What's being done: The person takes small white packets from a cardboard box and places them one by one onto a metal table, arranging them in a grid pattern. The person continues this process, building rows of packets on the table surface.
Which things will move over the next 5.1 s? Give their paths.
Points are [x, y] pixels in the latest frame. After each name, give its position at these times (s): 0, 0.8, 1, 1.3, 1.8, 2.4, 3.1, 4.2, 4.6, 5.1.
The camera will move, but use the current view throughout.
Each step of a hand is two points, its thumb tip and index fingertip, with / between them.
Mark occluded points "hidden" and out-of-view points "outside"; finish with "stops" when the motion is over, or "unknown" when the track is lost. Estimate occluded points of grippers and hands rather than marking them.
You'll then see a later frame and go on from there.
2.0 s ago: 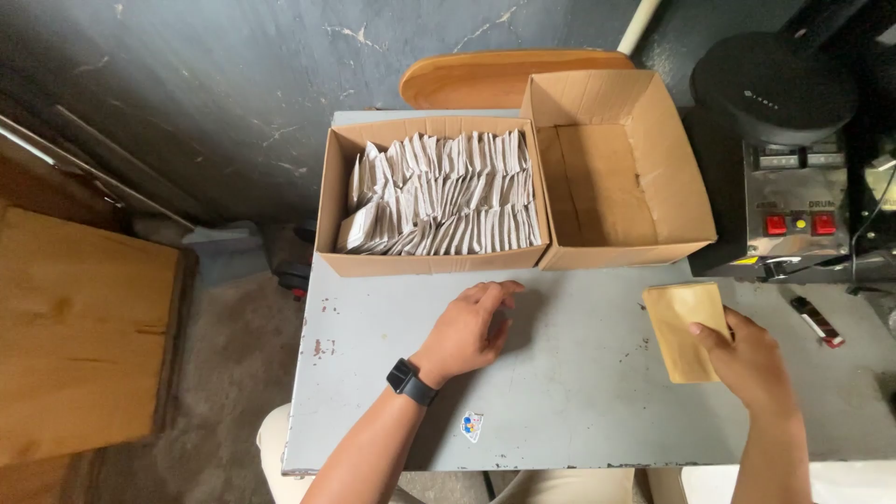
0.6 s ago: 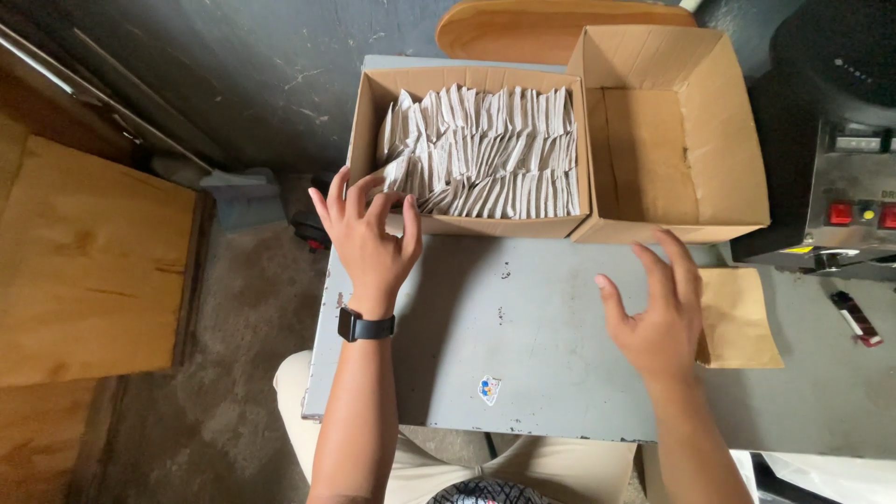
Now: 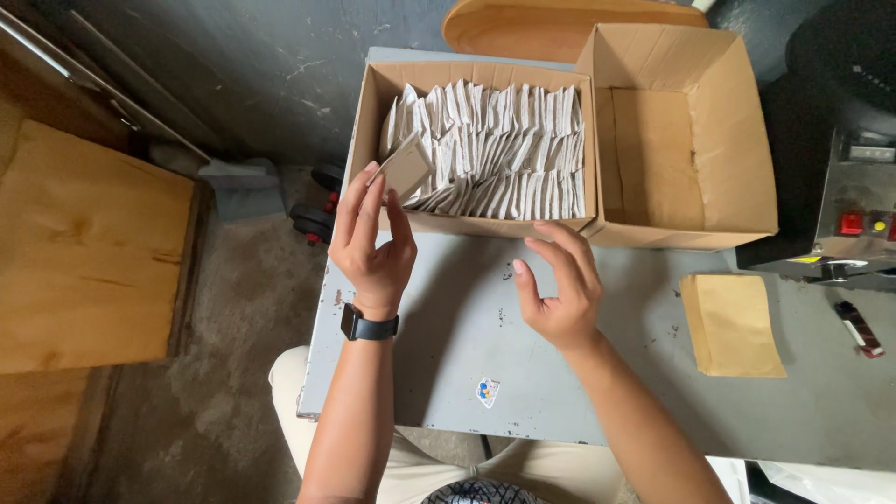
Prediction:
small white packet: [403, 168] [534, 233] [537, 230] [541, 233] [538, 237] [529, 251] [512, 251] [528, 251] [524, 233] [531, 239]
left hand: [387, 195]/[383, 174] [532, 262]/[521, 237] [534, 260]/[520, 249] [530, 267]/[510, 274] [554, 260]/[533, 292] [547, 268]/[510, 302] [517, 236]/[496, 281] [544, 270]/[527, 276] [524, 242]/[510, 272] [549, 263]/[523, 292]
right hand: [519, 261]/[527, 242] [536, 256]/[537, 252] [535, 255]/[536, 260] [549, 249]/[540, 273] [544, 251]/[533, 276] [543, 246]/[531, 276] [520, 261]/[518, 283] [552, 238]/[545, 258] [531, 252]/[524, 276] [539, 248]/[529, 274]

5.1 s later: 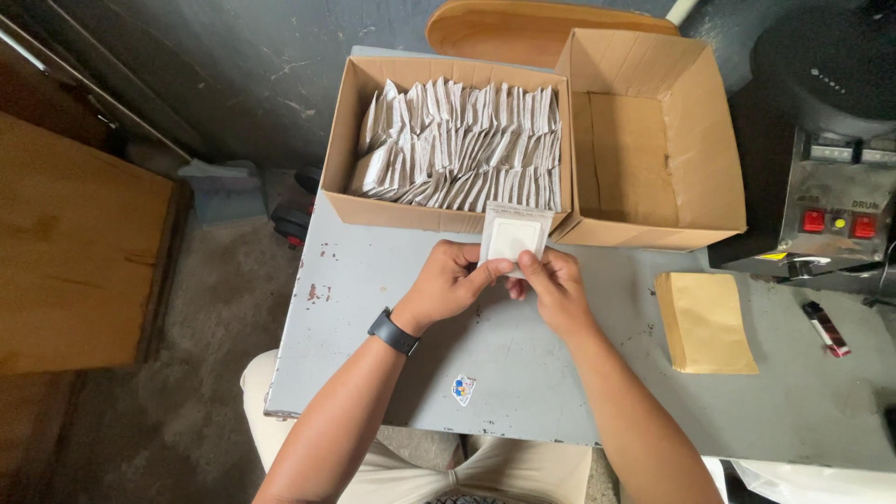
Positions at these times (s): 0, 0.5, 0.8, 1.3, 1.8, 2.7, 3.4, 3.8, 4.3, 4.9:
small white packet: [514, 238] [519, 240] [512, 241] [459, 254] [353, 298] [307, 287] stops
small white packet: [372, 167] [372, 167] [372, 167] [372, 167] [372, 167] [368, 165] [399, 154] [483, 260] [509, 236] [518, 249]
left hand: [531, 261]/[506, 289] [509, 257]/[484, 295] [520, 267]/[489, 291] [456, 272]/[430, 280] [386, 314]/[383, 294] [365, 200]/[361, 198] [372, 164]/[370, 162] [460, 233]/[465, 235] [515, 261]/[496, 285] [520, 260]/[498, 292]
right hand: [522, 251]/[512, 276] [522, 250]/[513, 285] [520, 247]/[509, 284] [490, 268]/[489, 282] [480, 275]/[484, 277] [477, 278]/[481, 276] [479, 273]/[479, 270] [494, 275]/[496, 263] [515, 250]/[509, 262] [524, 249]/[515, 269]

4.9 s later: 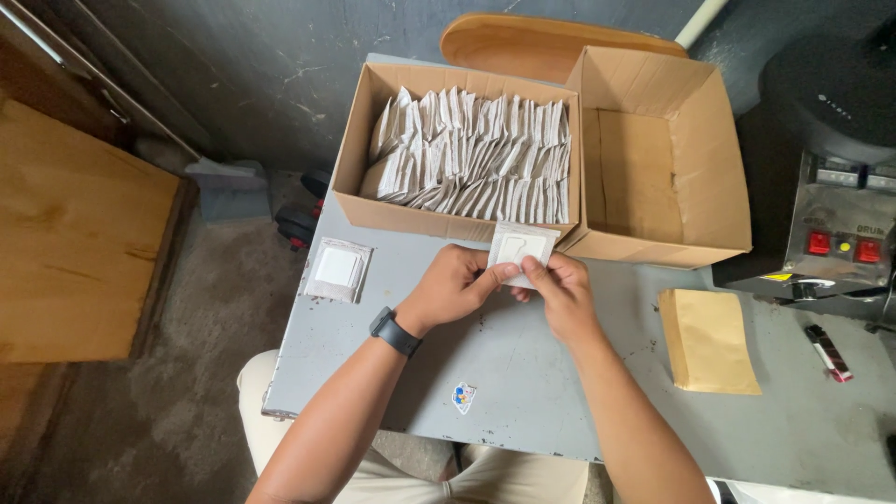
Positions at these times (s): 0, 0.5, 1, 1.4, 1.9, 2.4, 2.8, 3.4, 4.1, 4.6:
small white packet: [521, 255] [525, 275] [504, 281] [449, 284] [429, 295] [418, 289] [396, 280] stops
left hand: [523, 264]/[501, 295] [523, 280]/[505, 274] [507, 252]/[506, 259] [439, 247]/[424, 238] [415, 317]/[369, 275] [471, 359]/[441, 295] [448, 340]/[416, 284] [432, 297]/[416, 273] [377, 178]/[372, 171] [438, 174]/[449, 176]
right hand: [527, 255]/[517, 274] [537, 252]/[528, 280] [523, 255]/[526, 292] [533, 253]/[519, 273] [524, 258]/[514, 273] [517, 260]/[511, 274] [512, 264]/[509, 280] [509, 266]/[508, 282] [501, 270]/[504, 279] [527, 258]/[507, 260]

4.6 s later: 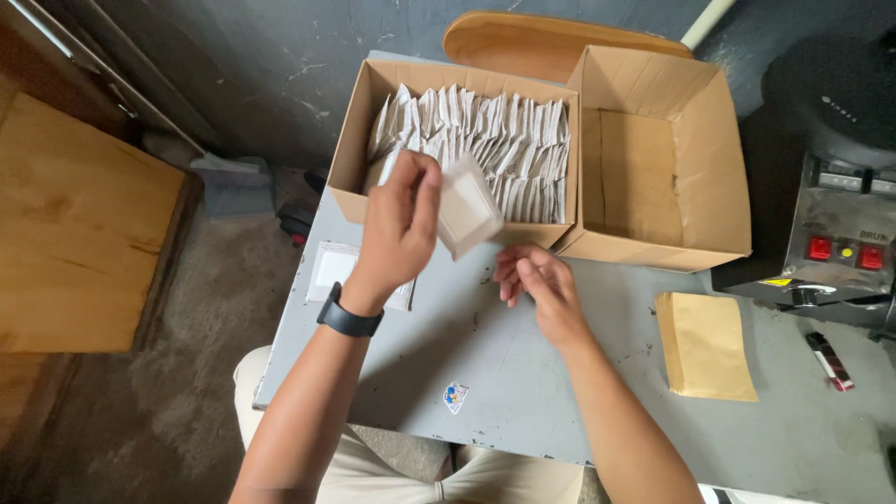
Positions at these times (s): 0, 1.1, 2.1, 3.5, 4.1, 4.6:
small white packet: [465, 207] [516, 241] [522, 252] [519, 245] [521, 241] [528, 240]
left hand: [429, 173]/[440, 176] [518, 258]/[498, 298] [526, 274]/[485, 304] [515, 289]/[499, 295] [520, 286]/[504, 296] [519, 281]/[502, 295]
right hand: [520, 259]/[501, 260] [517, 258]/[511, 271] [523, 251]/[516, 296] [524, 248]/[523, 263] [522, 249]/[526, 263] [532, 242]/[532, 255]

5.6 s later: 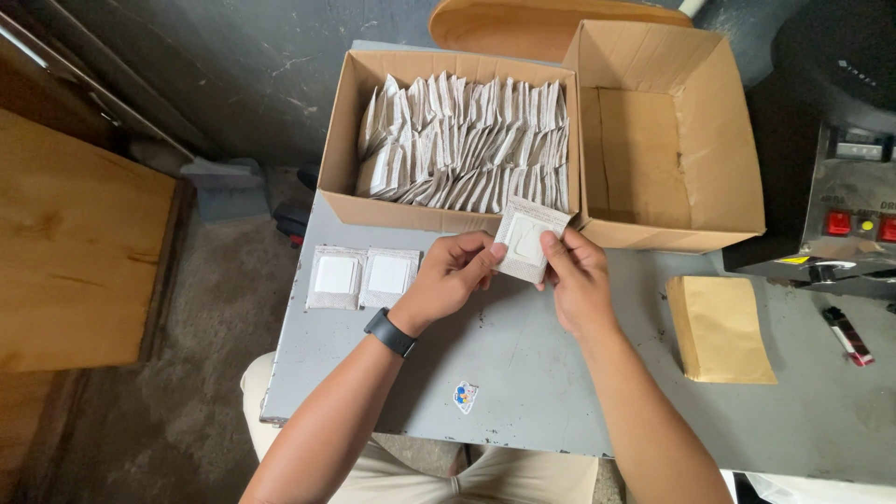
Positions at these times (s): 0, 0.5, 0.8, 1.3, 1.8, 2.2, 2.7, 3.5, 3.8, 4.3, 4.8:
small white packet: [529, 239] [515, 255] [513, 257] [501, 265] [487, 285] [483, 288] [504, 255] [444, 291] [434, 291] [422, 291] [420, 288]
left hand: [501, 246]/[501, 270] [494, 241]/[488, 273] [495, 236]/[488, 271] [486, 229]/[482, 263] [503, 256]/[501, 262] [506, 250]/[495, 260] [515, 270]/[499, 255] [398, 193]/[393, 202] [387, 312]/[366, 278] [401, 329]/[376, 292] [403, 328]/[381, 295]
right hand: [545, 230]/[533, 242] [532, 239]/[522, 255] [526, 234]/[522, 262] [514, 252]/[521, 284] [499, 268]/[509, 292] [494, 273]/[510, 297] [532, 242]/[528, 268] [456, 313]/[448, 299] [447, 322]/[434, 299] [439, 320]/[434, 295] [429, 316]/[428, 291]

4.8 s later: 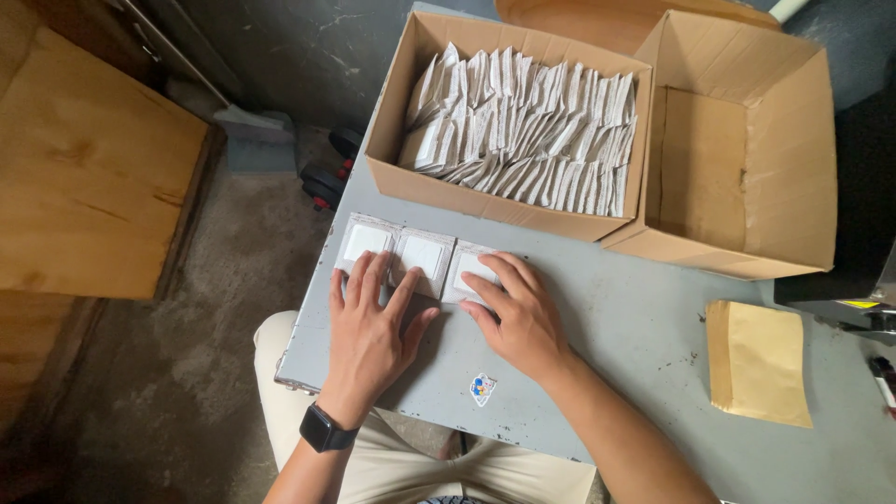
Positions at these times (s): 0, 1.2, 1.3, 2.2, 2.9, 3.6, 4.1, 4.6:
small white packet: hidden hidden hidden [512, 247] [527, 233] [542, 230] [542, 231] [530, 235]
left hand: [436, 310]/[416, 273] [403, 142]/[395, 145] [403, 141]/[397, 146] [520, 283]/[499, 278] [526, 247]/[508, 286] [530, 263]/[518, 286] [520, 255]/[513, 271] [523, 262]/[516, 270]
right hand: [463, 302]/[465, 276] [477, 282]/[490, 260] [479, 279]/[491, 257] [521, 263]/[524, 257] [544, 240]/[532, 272] [554, 240]/[539, 256] [553, 246]/[537, 261] [540, 256]/[530, 270]

